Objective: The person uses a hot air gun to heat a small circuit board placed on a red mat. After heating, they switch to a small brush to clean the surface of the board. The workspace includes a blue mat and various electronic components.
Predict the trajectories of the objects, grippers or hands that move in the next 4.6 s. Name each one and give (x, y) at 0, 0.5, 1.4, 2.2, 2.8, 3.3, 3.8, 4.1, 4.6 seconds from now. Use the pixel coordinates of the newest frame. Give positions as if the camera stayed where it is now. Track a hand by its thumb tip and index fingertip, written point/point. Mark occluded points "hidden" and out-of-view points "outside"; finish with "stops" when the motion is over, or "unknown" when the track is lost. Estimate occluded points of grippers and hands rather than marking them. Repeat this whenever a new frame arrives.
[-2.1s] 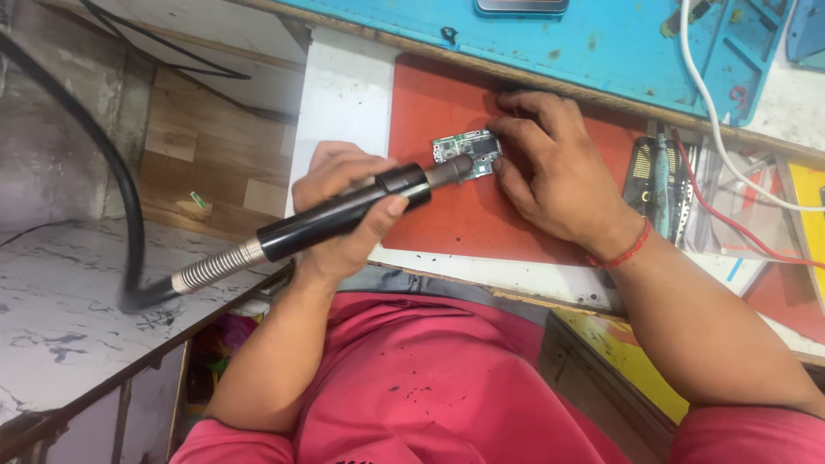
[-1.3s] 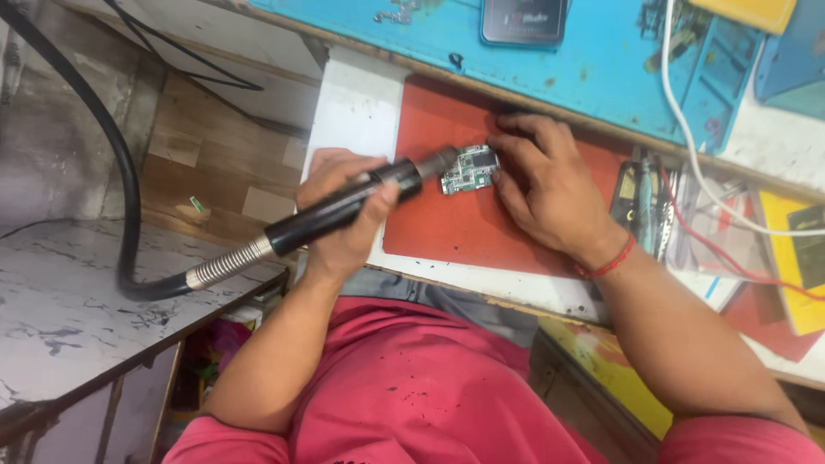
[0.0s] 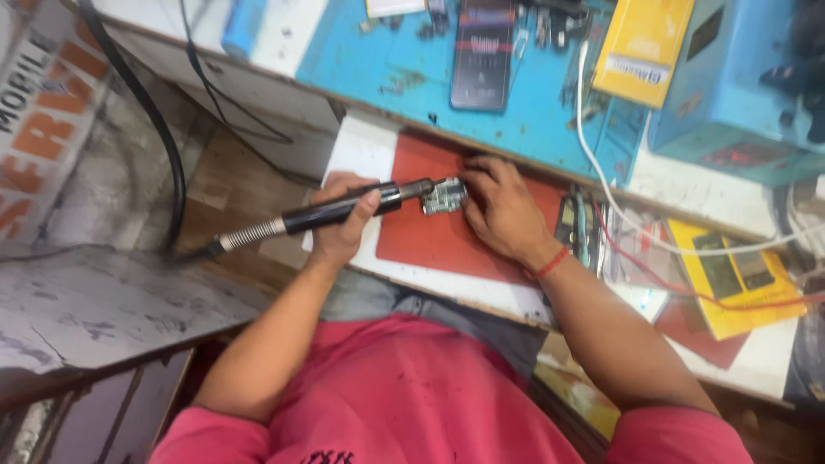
black hot air gun: (336, 210) (342, 211) (350, 207) (354, 202) (358, 209) (363, 212) (364, 207) stops
small circuit board: (443, 196) (446, 189) (456, 194) (464, 185) (467, 198) (469, 197) (462, 199) (465, 199) (457, 204)
left hand: (375, 195)/(375, 187) (382, 200)/(377, 188) (391, 197)/(386, 183) (395, 199)/(392, 181) (401, 206)/(396, 191) (405, 208)/(400, 190) stops
right hand: (467, 201)/(462, 173) (468, 196)/(465, 167) (472, 210)/(482, 185) (478, 208)/(486, 171) (481, 224)/(485, 181) (487, 212)/(496, 181) (478, 219)/(482, 182) (478, 218)/(488, 180) (474, 222)/(481, 187)

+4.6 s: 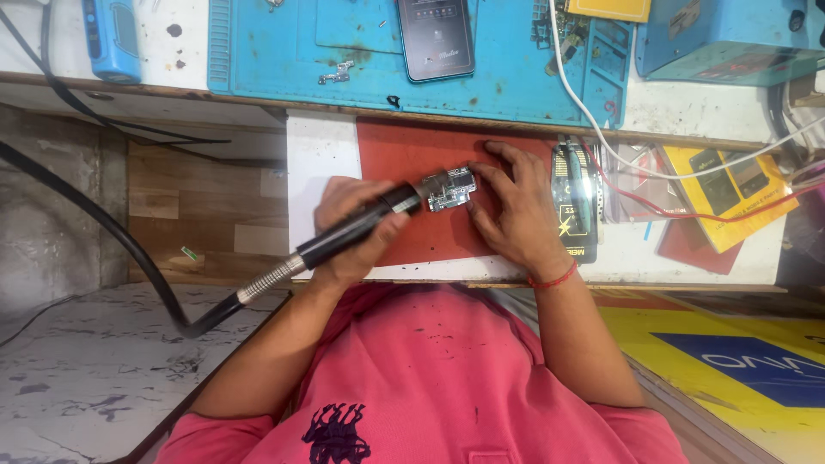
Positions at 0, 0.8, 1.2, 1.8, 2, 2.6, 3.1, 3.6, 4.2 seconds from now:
left hand: (404, 222)/(391, 192) (420, 229)/(401, 198) (406, 214)/(393, 189) (415, 226)/(398, 196) (417, 226)/(399, 197) (403, 212)/(389, 188) (415, 228)/(398, 196) (388, 215)/(384, 198) (398, 218)/(391, 201)
right hand: (473, 203)/(473, 163) (475, 193)/(473, 165) (475, 192)/(474, 162) (473, 192)/(472, 164) (475, 191)/(478, 163) (482, 185)/(480, 159) (480, 185)/(478, 156) (459, 202)/(469, 154) (476, 201)/(467, 159)

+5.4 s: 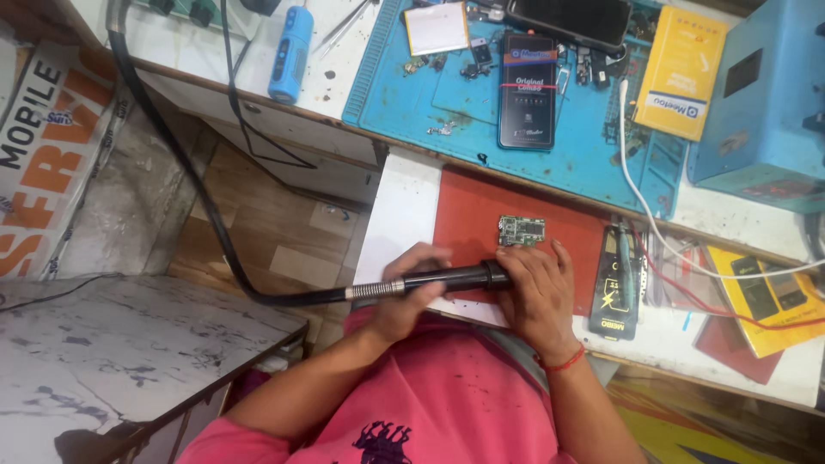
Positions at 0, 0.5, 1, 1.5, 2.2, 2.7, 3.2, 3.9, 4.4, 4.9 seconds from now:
black hot air gun: (449, 278) (269, 68) (247, 16) (305, 65) stops
small circuit board: (521, 231) (521, 231) (521, 231) (521, 231) (506, 242) (512, 241) (513, 242) (508, 237) stops
purple and grey toothbrush: (624, 254) (624, 254) (624, 254) (624, 254) (576, 284) (531, 267) (553, 271) (542, 262) (550, 257) (537, 269)
left hand: (441, 281)/(449, 256) (239, 101)/(260, 78) (234, 16)/(264, 4) (381, 96)/(391, 110) (509, 258)/(501, 225) (512, 261)/(500, 226) (509, 262)/(498, 225) (508, 260)/(501, 223) (503, 258)/(507, 224) (502, 255)/(507, 217)
right hand: (499, 282)/(498, 252) (519, 298)/(547, 272) (523, 297)/(543, 272) (544, 281)/(568, 260) (588, 325)/(600, 301) (552, 306)/(540, 266) (558, 295)/(550, 267) (551, 305)/(542, 257) (558, 299)/(548, 257) (551, 306)/(536, 262)

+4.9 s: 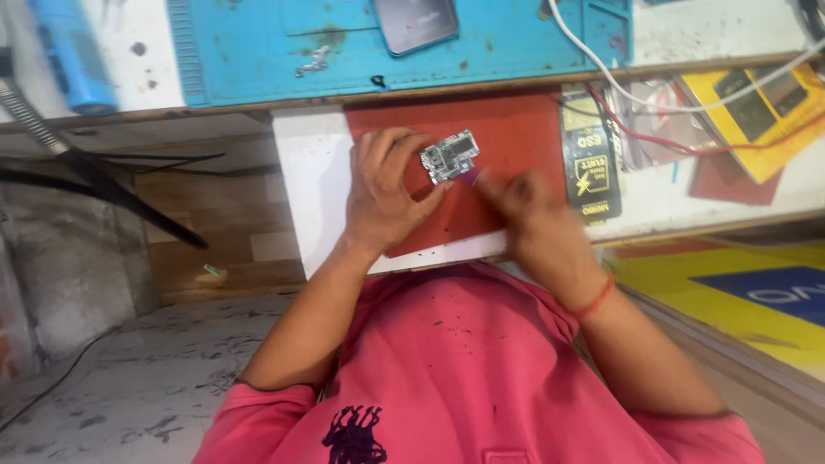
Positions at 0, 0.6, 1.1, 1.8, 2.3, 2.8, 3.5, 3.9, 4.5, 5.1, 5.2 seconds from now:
purple and grey toothbrush: (487, 188) (489, 169) (502, 187) (501, 166) (497, 167) (498, 179) (481, 198) (467, 200) (500, 159) (475, 192) (493, 174)
right hand: (522, 217)/(487, 176) (523, 201)/(496, 164) (506, 236)/(501, 177) (526, 208)/(506, 164) (516, 212)/(495, 165) (521, 221)/(497, 169) (504, 225)/(477, 183) (507, 225)/(469, 182) (526, 202)/(501, 158) (507, 221)/(479, 179) (519, 209)/(497, 169)

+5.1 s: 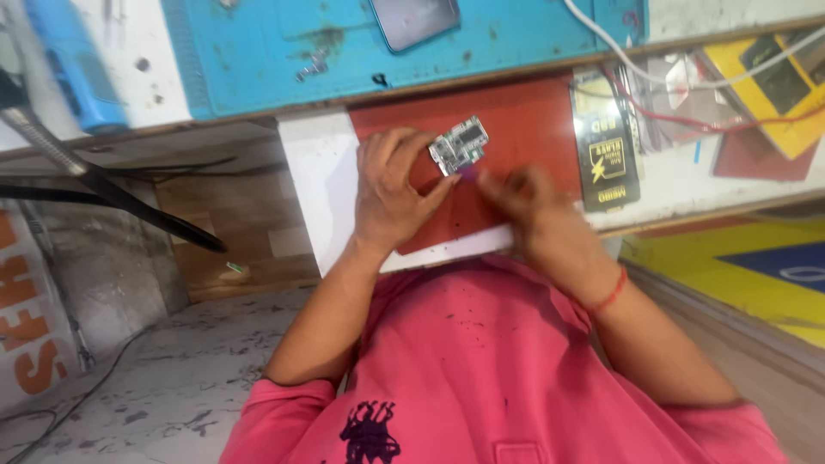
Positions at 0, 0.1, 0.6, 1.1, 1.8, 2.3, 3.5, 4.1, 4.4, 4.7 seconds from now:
purple and grey toothbrush: (485, 184) (503, 165) (504, 154) (505, 165) (488, 181) (504, 163) (505, 143) (512, 159) (490, 182) (493, 181)
right hand: (517, 214)/(487, 173) (530, 202)/(505, 161) (528, 193)/(501, 148) (529, 203)/(504, 159) (524, 202)/(488, 171) (541, 187)/(502, 155) (530, 177)/(501, 141) (538, 206)/(511, 164) (521, 209)/(487, 167) (529, 198)/(489, 164)

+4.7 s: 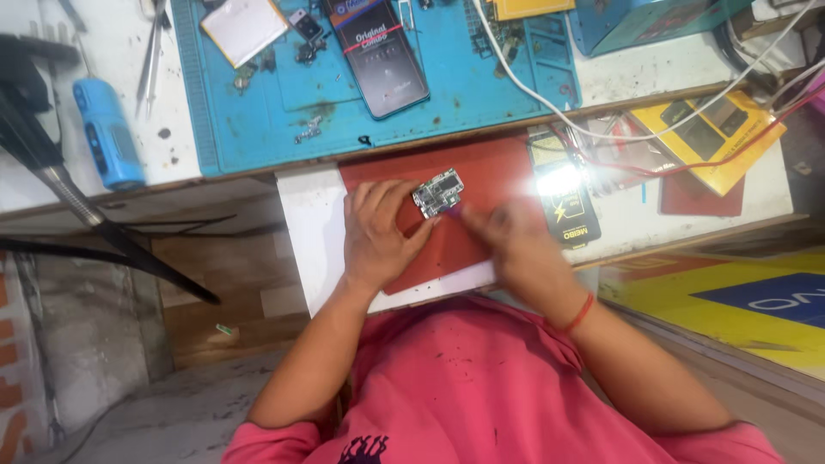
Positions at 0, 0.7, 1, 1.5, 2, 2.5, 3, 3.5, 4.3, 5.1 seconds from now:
purple and grey toothbrush: (468, 217) (479, 206) (485, 198) (464, 223) (480, 214) (486, 192) (469, 198) (483, 219) (482, 212) (460, 214)
left hand: (435, 216)/(416, 177) (447, 264)/(442, 284) outside (471, 232)/(451, 186) (445, 220)/(418, 179) (442, 222)/(413, 178) (443, 222)/(415, 180) (441, 219)/(413, 176) (438, 216)/(412, 190) (439, 213)/(416, 183)
right hand: (500, 232)/(463, 202) (505, 229)/(472, 197) (503, 222)/(484, 194) (497, 245)/(466, 221) (511, 241)/(474, 207) (515, 229)/(484, 190) (503, 235)/(469, 197) (506, 251)/(479, 208) (504, 234)/(479, 193) (496, 248)/(460, 205)

